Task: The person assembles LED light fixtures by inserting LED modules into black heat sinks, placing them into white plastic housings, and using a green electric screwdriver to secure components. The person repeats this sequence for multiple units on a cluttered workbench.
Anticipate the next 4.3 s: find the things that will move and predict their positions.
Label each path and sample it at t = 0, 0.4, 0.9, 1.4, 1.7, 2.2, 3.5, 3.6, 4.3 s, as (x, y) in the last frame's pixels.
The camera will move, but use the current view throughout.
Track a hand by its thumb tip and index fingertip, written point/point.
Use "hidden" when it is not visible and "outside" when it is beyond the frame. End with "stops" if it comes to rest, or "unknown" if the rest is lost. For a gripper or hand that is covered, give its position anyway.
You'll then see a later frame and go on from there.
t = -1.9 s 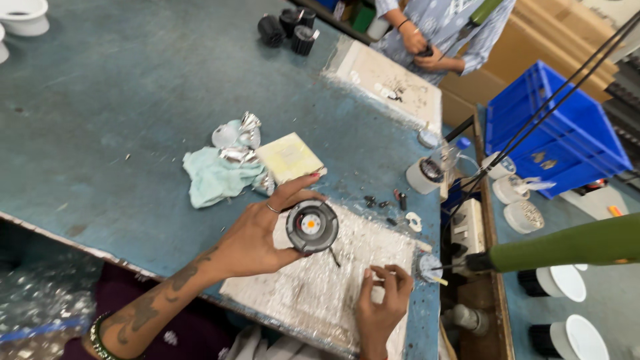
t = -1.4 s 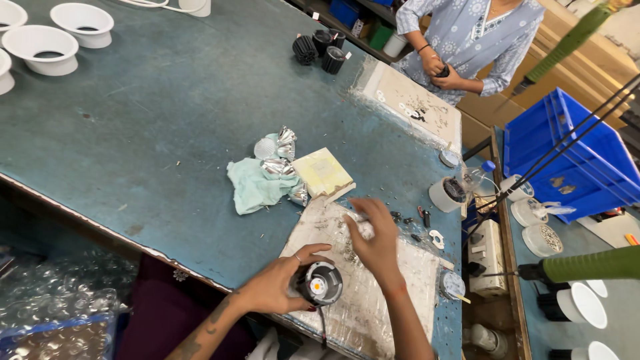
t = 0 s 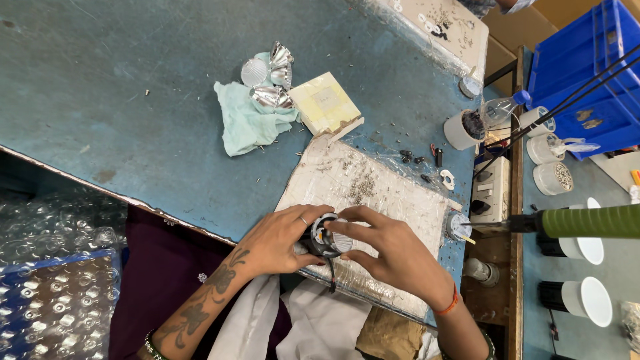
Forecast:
right hand: (344, 259)/(326, 225) (340, 257)/(323, 220) (338, 256)/(323, 219) (338, 253)/(323, 218) (337, 255)/(323, 219) (336, 255)/(327, 220) (333, 254)/(326, 215) (333, 255)/(327, 216) (330, 255)/(341, 219)

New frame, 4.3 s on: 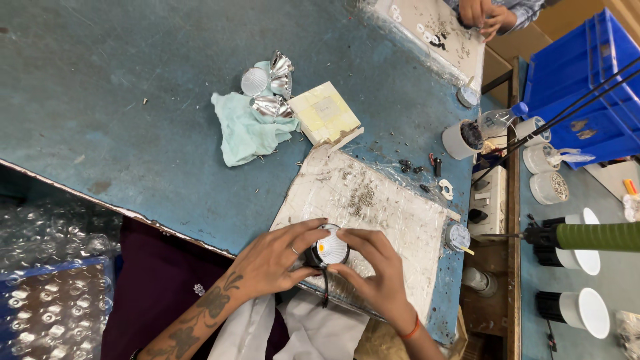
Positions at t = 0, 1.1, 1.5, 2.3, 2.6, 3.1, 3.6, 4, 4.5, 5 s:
left hand: (317, 275)/(327, 227) (320, 276)/(327, 233) (308, 269)/(327, 247) (316, 271)/(320, 218) (319, 271)/(322, 215) (314, 272)/(320, 217) (312, 273)/(320, 220) (311, 271)/(319, 221) (319, 270)/(322, 212) (317, 271)/(318, 218)
right hand: (329, 270)/(340, 233) (329, 273)/(345, 251) (329, 278)/(351, 253) (327, 263)/(346, 230) (318, 262)/(337, 227) (320, 263)/(336, 231) (322, 265)/(340, 235) (320, 266)/(339, 232) (325, 266)/(327, 228) (330, 267)/(330, 227)

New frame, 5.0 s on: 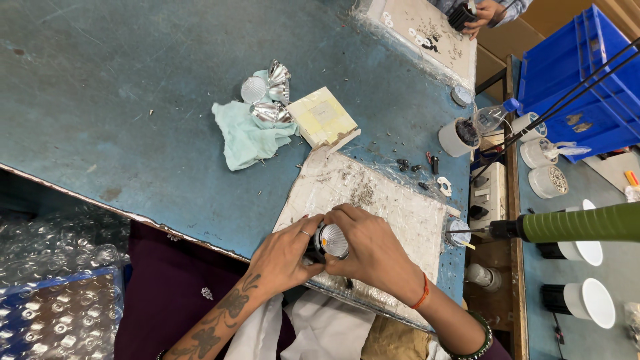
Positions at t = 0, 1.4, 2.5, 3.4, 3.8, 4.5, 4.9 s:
left hand: (319, 268)/(318, 215) (321, 267)/(315, 214) (325, 265)/(315, 213) (329, 268)/(315, 213) (336, 262)/(325, 212) stops

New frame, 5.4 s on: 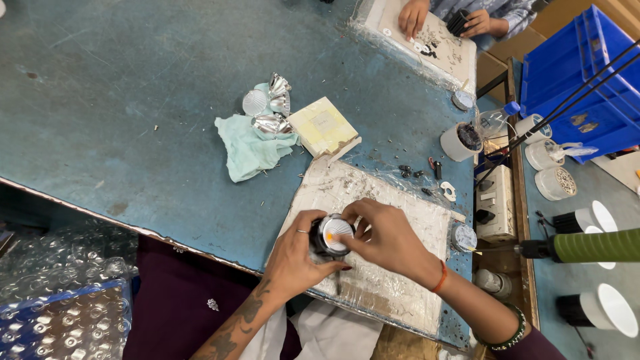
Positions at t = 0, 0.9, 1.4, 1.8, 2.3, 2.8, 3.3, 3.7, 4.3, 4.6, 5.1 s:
black heat sink with LED module: (327, 238) (335, 239) (332, 240) (327, 240) (331, 243) (333, 246) stops
silver faceted reflector with lens: (337, 234) (338, 236) (339, 236) (339, 239) (342, 239) (343, 242) (335, 251) (334, 252) (338, 245) stops
left hand: (346, 263)/(321, 209) (335, 262)/(327, 208) (332, 260)/(327, 212) (339, 262)/(329, 208) (337, 264)/(332, 212) (338, 267)/(333, 216) (336, 266)/(338, 220) (338, 268)/(338, 223) (337, 271)/(334, 216) stops
right hand: (340, 243)/(344, 221) (338, 225)/(333, 219) (342, 249)/(339, 213) (344, 256)/(332, 223) (347, 258)/(333, 219) (348, 262)/(330, 221) (354, 260)/(356, 215) (373, 245)/(379, 222) (333, 263)/(335, 228) (338, 265)/(335, 225) (341, 268)/(335, 230)

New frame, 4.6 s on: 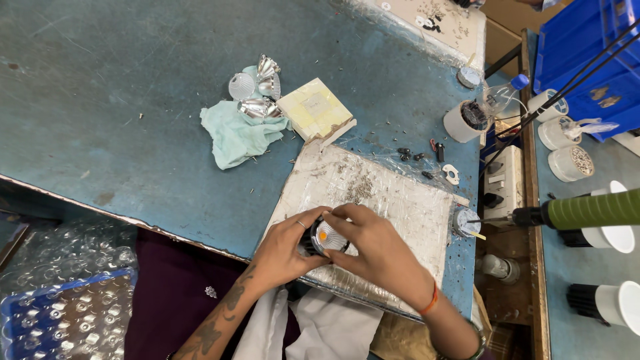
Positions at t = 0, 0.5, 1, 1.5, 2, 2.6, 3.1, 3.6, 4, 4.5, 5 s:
black heat sink with LED module: (323, 237) (323, 239) (326, 243) (324, 243) (301, 284) (238, 337) (237, 330) (230, 306) (221, 300) (222, 300) (226, 303)
silver faceted reflector with lens: (332, 235) (333, 237) (336, 242) (335, 242) (310, 277) (245, 327) (245, 324) (235, 302) (224, 294) (224, 297) (229, 302)
left hand: (332, 262)/(325, 205) (329, 261)/(326, 206) (331, 261)/(323, 209) (328, 260)/(319, 217) (295, 300)/(295, 257) (236, 347)/(232, 311) (234, 342)/(236, 305) (240, 316)/(227, 283) (235, 307)/(218, 277) (234, 307)/(219, 279) (239, 314)/(225, 281)
right hand: (329, 255)/(326, 214) (332, 258)/(326, 220) (336, 260)/(328, 220) (318, 253)/(334, 221) (309, 288)/(314, 256) (243, 341)/(247, 313) (236, 335)/(243, 311) (233, 311)/(236, 283) (219, 327)/(223, 299) (219, 321)/(216, 307) (224, 308)/(228, 274)

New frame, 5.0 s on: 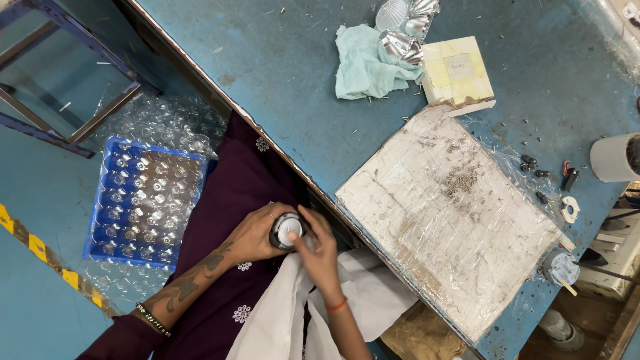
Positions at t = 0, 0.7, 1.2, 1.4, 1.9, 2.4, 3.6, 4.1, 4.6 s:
black heat sink with LED module: (286, 231) (282, 233) (283, 238) (283, 238) (281, 243) (284, 240) (288, 234) (289, 235) (396, 175)
silver faceted reflector with lens: (290, 231) (286, 232) (289, 237) (289, 237) (288, 244) (290, 242) (292, 236) (295, 237) (402, 179)
left hand: (293, 245)/(293, 211) (288, 250)/(293, 214) (283, 258)/(295, 224) (283, 257)/(294, 225) (280, 259)/(296, 229) (286, 257)/(295, 224) (283, 239)/(293, 212) (288, 238)/(298, 206) (389, 183)/(412, 147)
right hand: (285, 234)/(299, 206) (288, 215)/(286, 206) (284, 259)/(286, 221) (285, 256)/(287, 223) (285, 259)/(292, 232) (285, 257)/(295, 227) (283, 245)/(301, 224) (287, 250)/(310, 219) (387, 190)/(424, 161)

